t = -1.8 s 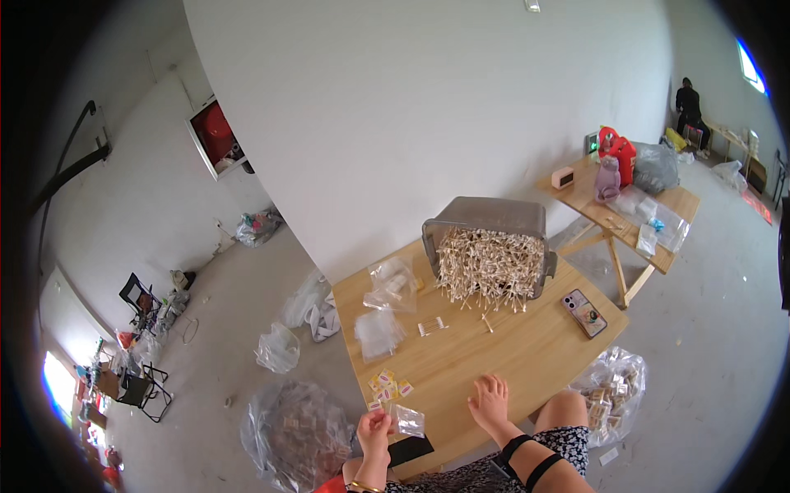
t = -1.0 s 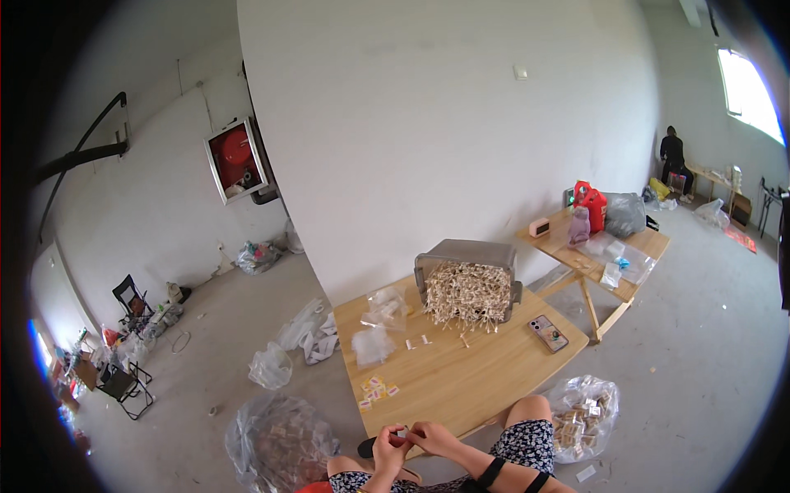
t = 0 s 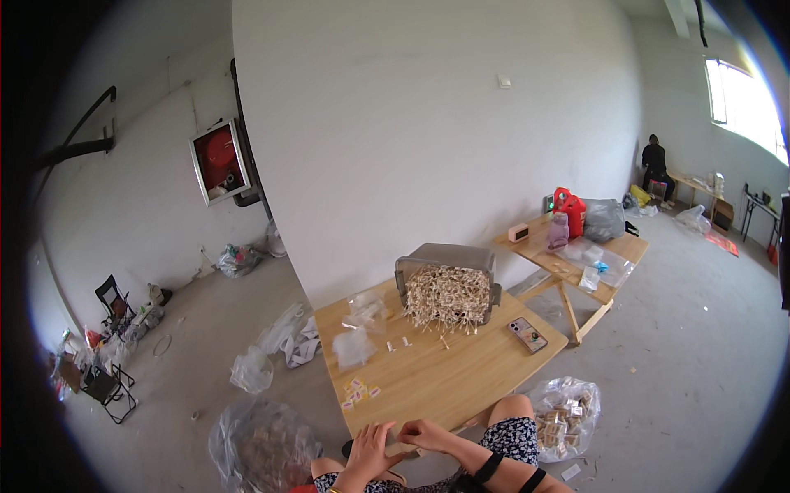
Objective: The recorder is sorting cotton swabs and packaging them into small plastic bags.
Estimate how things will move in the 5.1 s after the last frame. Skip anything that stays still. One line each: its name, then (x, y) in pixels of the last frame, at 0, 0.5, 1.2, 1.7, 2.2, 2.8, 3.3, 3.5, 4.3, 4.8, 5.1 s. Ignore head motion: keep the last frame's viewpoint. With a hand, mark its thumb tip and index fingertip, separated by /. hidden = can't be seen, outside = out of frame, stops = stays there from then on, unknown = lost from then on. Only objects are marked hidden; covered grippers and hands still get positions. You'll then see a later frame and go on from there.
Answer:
small clear plastic bag: (395, 444) (388, 444) (339, 457) (357, 445) stops
small bunch of cotton swabs: (399, 344) (399, 344) (399, 344) (399, 344) (399, 344) (399, 344) (399, 344) (397, 345) (414, 380) stops
left hand: (407, 454)/(393, 425) (403, 455)/(387, 431) (350, 470)/(337, 454) (370, 460)/(360, 438) (392, 440)/(373, 422) (416, 411)/(405, 395) (416, 415)/(405, 399) (417, 417)/(406, 400) (418, 414)/(407, 399) (351, 420)/(327, 407) (367, 410)/(332, 405)
right hand: (399, 439)/(399, 438) (397, 442)/(399, 440) (414, 448)/(417, 451) (416, 450)/(417, 453) (422, 443)/(425, 447) (443, 396)/(445, 398) (411, 351)/(411, 346) (403, 344)/(403, 340) (420, 381)/(420, 380) (426, 380)/(425, 379) (426, 381)/(426, 379)

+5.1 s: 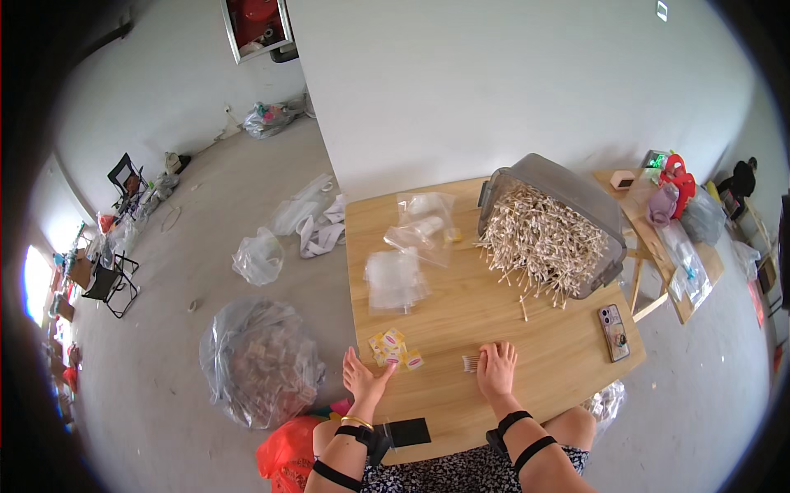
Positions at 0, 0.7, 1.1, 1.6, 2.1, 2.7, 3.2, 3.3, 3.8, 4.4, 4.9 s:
small bunch of cotton swabs: (473, 364) (475, 361) (480, 362) (485, 365) stops
handful of cotton swabs: hidden hidden hidden (512, 261) (492, 313) (482, 336) (479, 343) (477, 344) (474, 347) (476, 346) (470, 348)
left hand: (394, 367)/(350, 349) (474, 408)/(470, 370) (477, 397)/(468, 363) (473, 397)/(468, 366) (474, 397)/(474, 366) stops
right hand: (483, 354)/(484, 351) (481, 354)/(481, 351) (485, 348)/(491, 339) (501, 273)/(500, 254) (499, 308)/(498, 304) (485, 352)/(484, 305) (489, 353)/(493, 320) (486, 353)/(490, 327) (480, 334)/(485, 330) (473, 290)/(472, 279) (492, 331)/(492, 328)

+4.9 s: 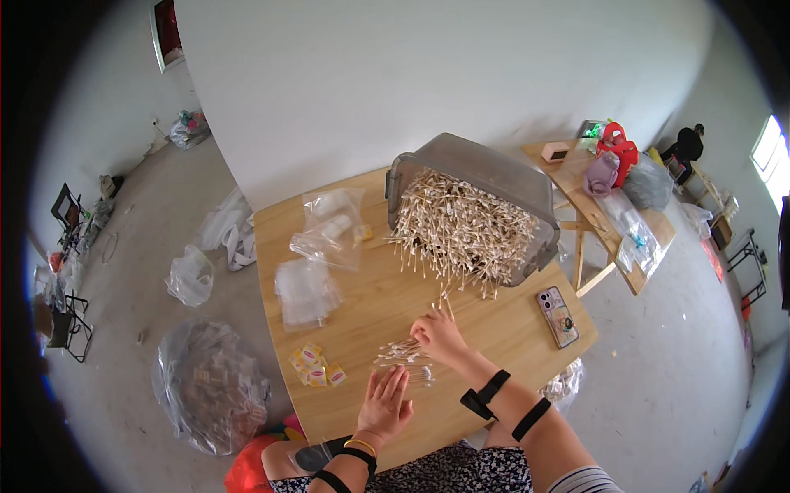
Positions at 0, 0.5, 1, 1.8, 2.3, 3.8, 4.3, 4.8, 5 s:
small bunch of cotton swabs: (417, 375) (416, 374) (416, 374) (412, 368) (409, 366) (407, 362) (408, 357) (399, 365) (403, 365)
right hand: (420, 331)/(420, 328) (418, 319)/(421, 317) (441, 349)/(442, 335) (452, 349)/(453, 346) (445, 339)/(446, 328) (453, 357)/(460, 342) stops

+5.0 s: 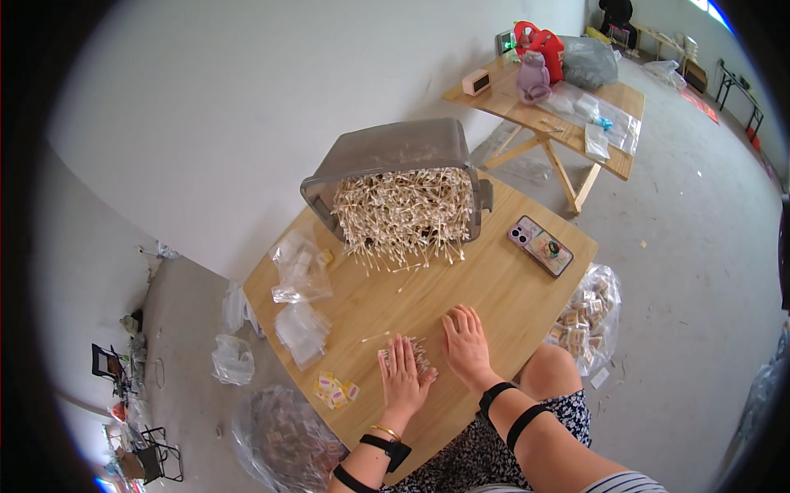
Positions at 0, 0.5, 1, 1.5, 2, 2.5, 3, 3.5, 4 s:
left hand: (436, 370)/(406, 339) (426, 355)/(393, 320) (428, 356)/(394, 328) (433, 374)/(404, 339) (420, 352)/(393, 322) (420, 360)/(394, 335) (422, 341)/(390, 314) (389, 324)/(386, 304) (420, 344)/(388, 325)

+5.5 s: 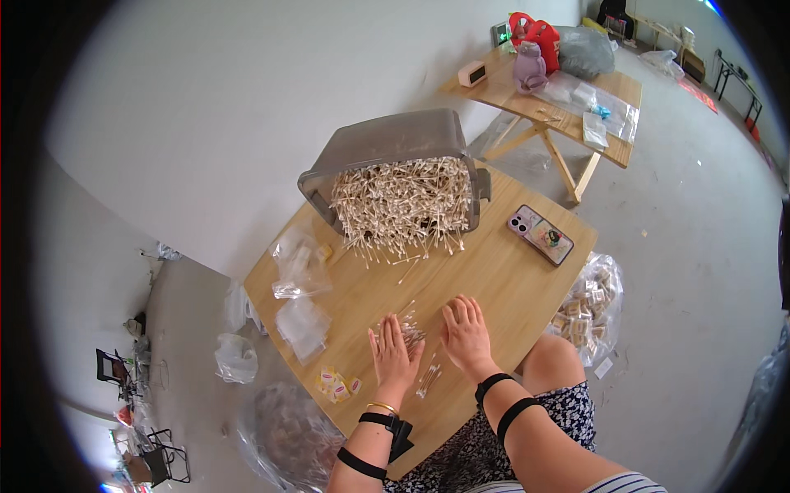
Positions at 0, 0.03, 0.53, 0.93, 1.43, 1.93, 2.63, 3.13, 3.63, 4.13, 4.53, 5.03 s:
left hand: (423, 341)/(393, 316) (423, 341)/(393, 316) (405, 355)/(387, 326) (414, 344)/(386, 317) (432, 348)/(403, 322) (438, 351)/(405, 324) (423, 330)/(390, 305) (434, 353)/(401, 326) (435, 353)/(402, 325) (450, 372)/(415, 343) (444, 403)/(419, 371) (469, 395)/(469, 374)

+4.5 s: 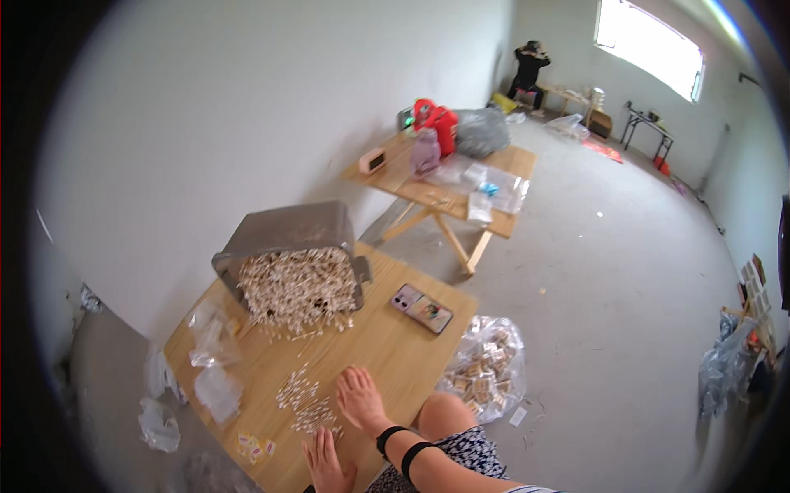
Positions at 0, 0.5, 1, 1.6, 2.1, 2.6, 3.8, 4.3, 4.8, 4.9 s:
clear zip bag with blue contents: (489, 189) (489, 189) (489, 189) (489, 189) (489, 189) (489, 189) (504, 189) (513, 217) (532, 342) (521, 358)
left hand: (354, 460)/(325, 431) (373, 449)/(369, 430) (354, 470)/(345, 445) (358, 444)/(344, 422) (415, 375)/(402, 350) (420, 355)/(416, 344) (429, 361)/(423, 350) (424, 357)/(416, 346) (485, 355)/(468, 328) (497, 367)/(484, 337)
right hand: (339, 392)/(340, 375) (482, 360)/(481, 356) (505, 462)/(510, 461) (506, 382)/(510, 379) (535, 276)/(535, 277) (512, 205)/(510, 201) (492, 195)/(503, 185) (526, 233)/(522, 224) (553, 339)/(542, 329) (547, 353)/(535, 341)

